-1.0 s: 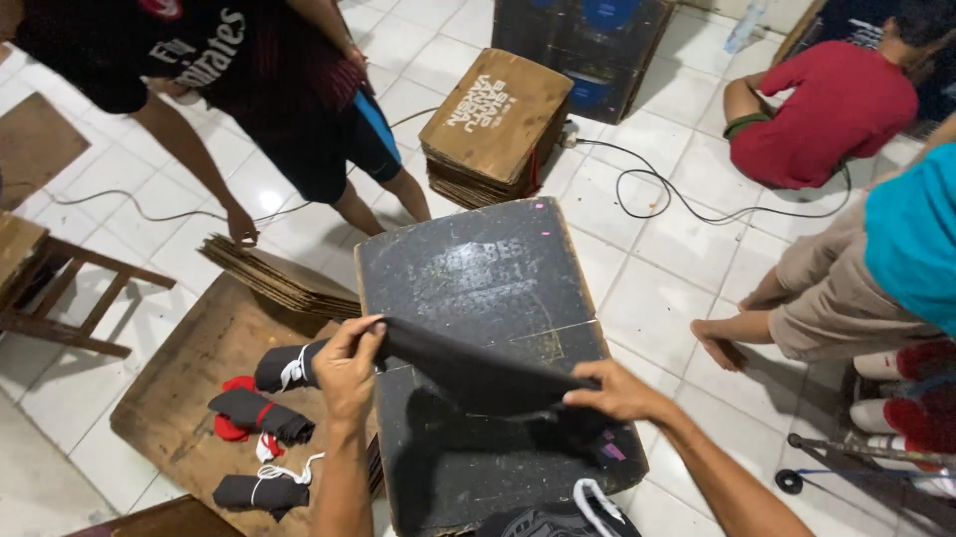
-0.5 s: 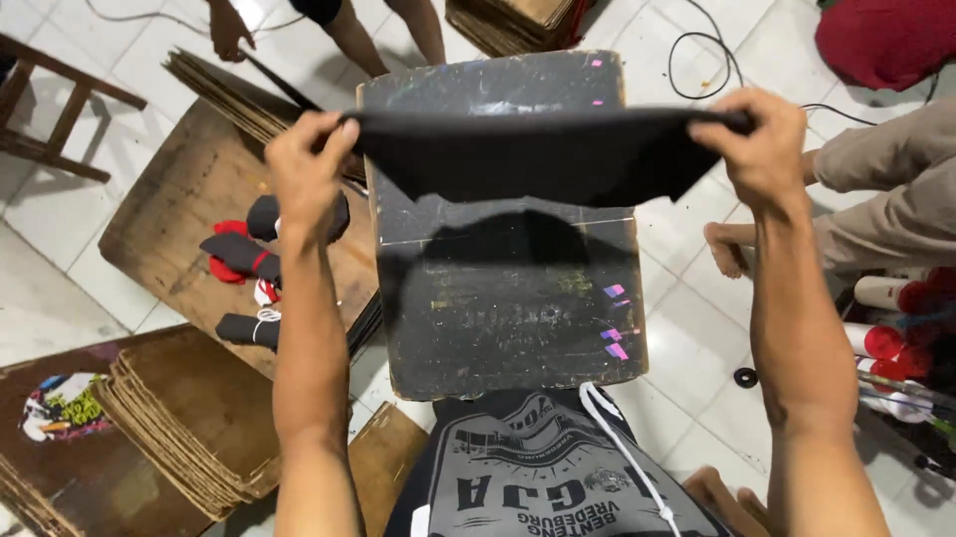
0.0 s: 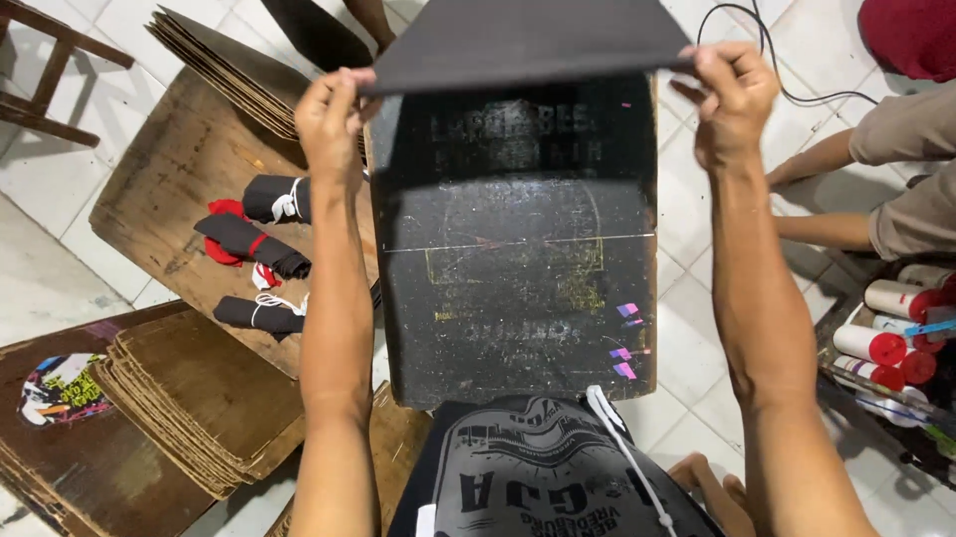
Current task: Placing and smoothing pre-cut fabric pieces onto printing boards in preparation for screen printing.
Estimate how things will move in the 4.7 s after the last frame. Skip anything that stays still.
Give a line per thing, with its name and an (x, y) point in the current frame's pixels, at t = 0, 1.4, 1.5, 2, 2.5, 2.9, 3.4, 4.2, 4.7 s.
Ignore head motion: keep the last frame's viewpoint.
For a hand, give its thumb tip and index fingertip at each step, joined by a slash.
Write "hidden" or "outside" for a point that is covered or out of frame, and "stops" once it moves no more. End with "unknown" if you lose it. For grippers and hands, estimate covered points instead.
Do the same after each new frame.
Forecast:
black pre-cut fabric piece: (530, 33) (517, 33) (522, 25) (515, 102) (515, 155) (513, 170) (514, 179) (514, 173) (515, 166)
left hand: (359, 79)/(366, 78) (371, 29)/(362, 26) (376, 26)/(359, 20) (405, 148)/(397, 126) (402, 200)/(404, 197) (401, 223)/(403, 215) (401, 234)/(404, 227) (385, 150)/(379, 134) (390, 158)/(382, 149)
right hand: (694, 56)/(698, 56) (660, 25)/(694, 16) (665, 21)/(693, 3) (628, 131)/(639, 100) (626, 181)/(629, 178) (629, 204)/(626, 198) (631, 215)/(628, 212) (646, 139)/(655, 131) (638, 145)/(646, 130)

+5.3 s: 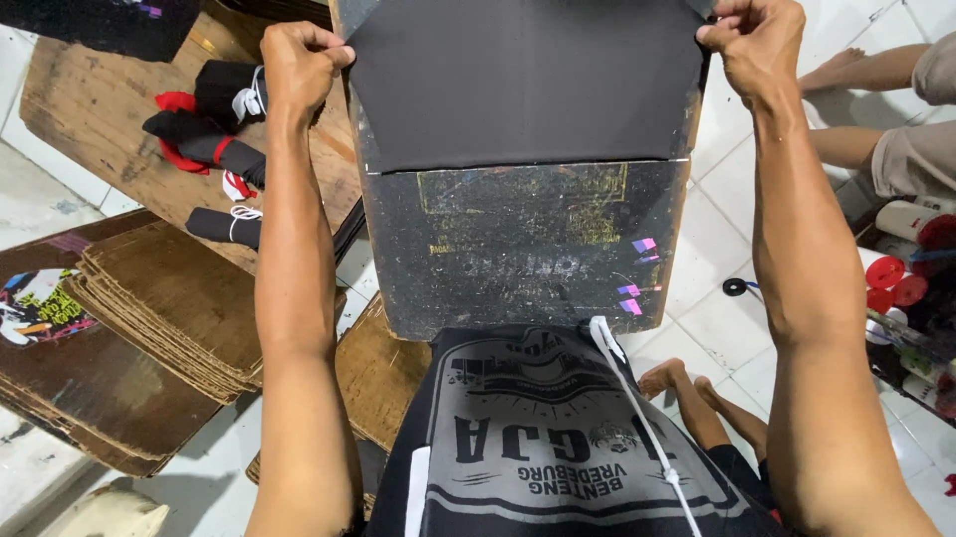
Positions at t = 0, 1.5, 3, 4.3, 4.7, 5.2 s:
black pre-cut fabric piece: (526, 69) (530, 83) (515, 99) (520, 75) stops
left hand: (353, 48)/(346, 54) (531, 196)/(540, 155) (387, 166)/(389, 160) (538, 143)/(500, 87) (474, 140)/(406, 108) (471, 91)/(416, 32)
right hand: (701, 26)/(716, 20) (571, 182)/(556, 157) (497, 158)/(491, 161) (542, 150)/(561, 86) (544, 159)/(557, 94) (514, 76)/(517, 1)

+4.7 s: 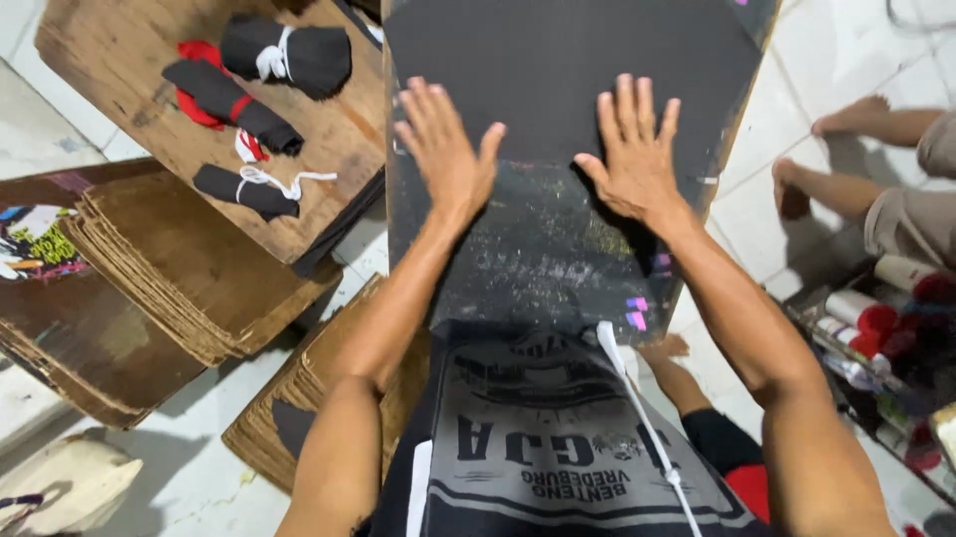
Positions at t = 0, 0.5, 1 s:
left hand: (505, 128)/(442, 85) (510, 77)/(463, 9) (494, 56)/outside
right hand: (574, 157)/(597, 93) (557, 68)/outside (675, 63)/outside

